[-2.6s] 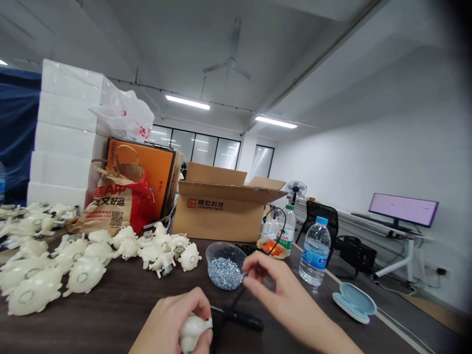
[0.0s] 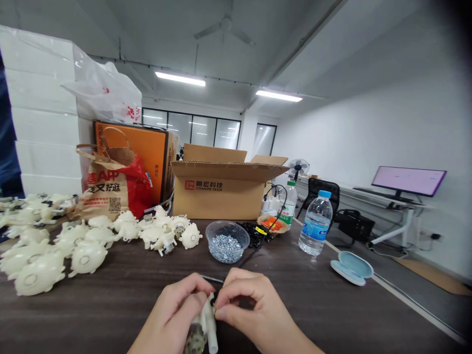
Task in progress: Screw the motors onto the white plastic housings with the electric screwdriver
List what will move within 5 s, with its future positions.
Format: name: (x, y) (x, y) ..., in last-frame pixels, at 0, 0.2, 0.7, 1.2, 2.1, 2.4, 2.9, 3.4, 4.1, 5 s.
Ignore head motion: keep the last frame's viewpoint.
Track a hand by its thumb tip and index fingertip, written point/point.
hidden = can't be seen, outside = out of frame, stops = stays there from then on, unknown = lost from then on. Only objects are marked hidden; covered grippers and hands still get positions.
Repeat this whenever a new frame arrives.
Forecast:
white plastic housing with motor: (203, 323) (201, 320) (198, 320) (197, 326) (189, 299) (181, 282) (176, 268) (174, 268) (176, 268) (180, 274)
black-handled screwdriver: (217, 281) (217, 281) (217, 281) (217, 281) (217, 281) (231, 283) (250, 274) (231, 303) stops
left hand: (206, 289)/(213, 307) (208, 295)/(213, 309) (209, 304)/(204, 317) (205, 311)/(199, 326) (198, 286)/(193, 305) (190, 269)/(187, 282) (181, 247)/(176, 258) (179, 247)/(174, 257) (178, 247)/(174, 257) (183, 250)/(179, 263)
right hand: (215, 314)/(211, 315) (218, 316)/(218, 311) (210, 327)/(205, 300) (207, 334)/(202, 316) (236, 272)/(239, 279) (241, 291)/(241, 286) (257, 283)/(250, 279) (252, 314)/(247, 337) (246, 313)/(239, 327) (246, 310)/(239, 329)

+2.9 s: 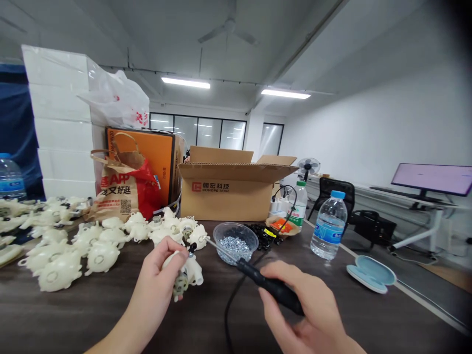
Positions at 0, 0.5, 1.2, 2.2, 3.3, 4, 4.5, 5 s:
white plastic housing with motor: (184, 269) (183, 270) (184, 270) (188, 276) (188, 279) (189, 278) (184, 267) (172, 249)
black-handled screwdriver: (258, 277) (240, 306) (240, 307) (239, 306) hidden (270, 289) (256, 298) (236, 277)
left hand: (189, 249)/(184, 260) (187, 249)/(182, 259) (186, 249)/(182, 259) (191, 252)/(187, 265) (191, 252)/(187, 266) (196, 260)/(192, 273) (188, 252)/(184, 260) (176, 234)/(172, 239)
right hand: (267, 287)/(259, 282) (262, 319)/(257, 343) (255, 318)/(248, 332) (256, 314)/(248, 335) unknown

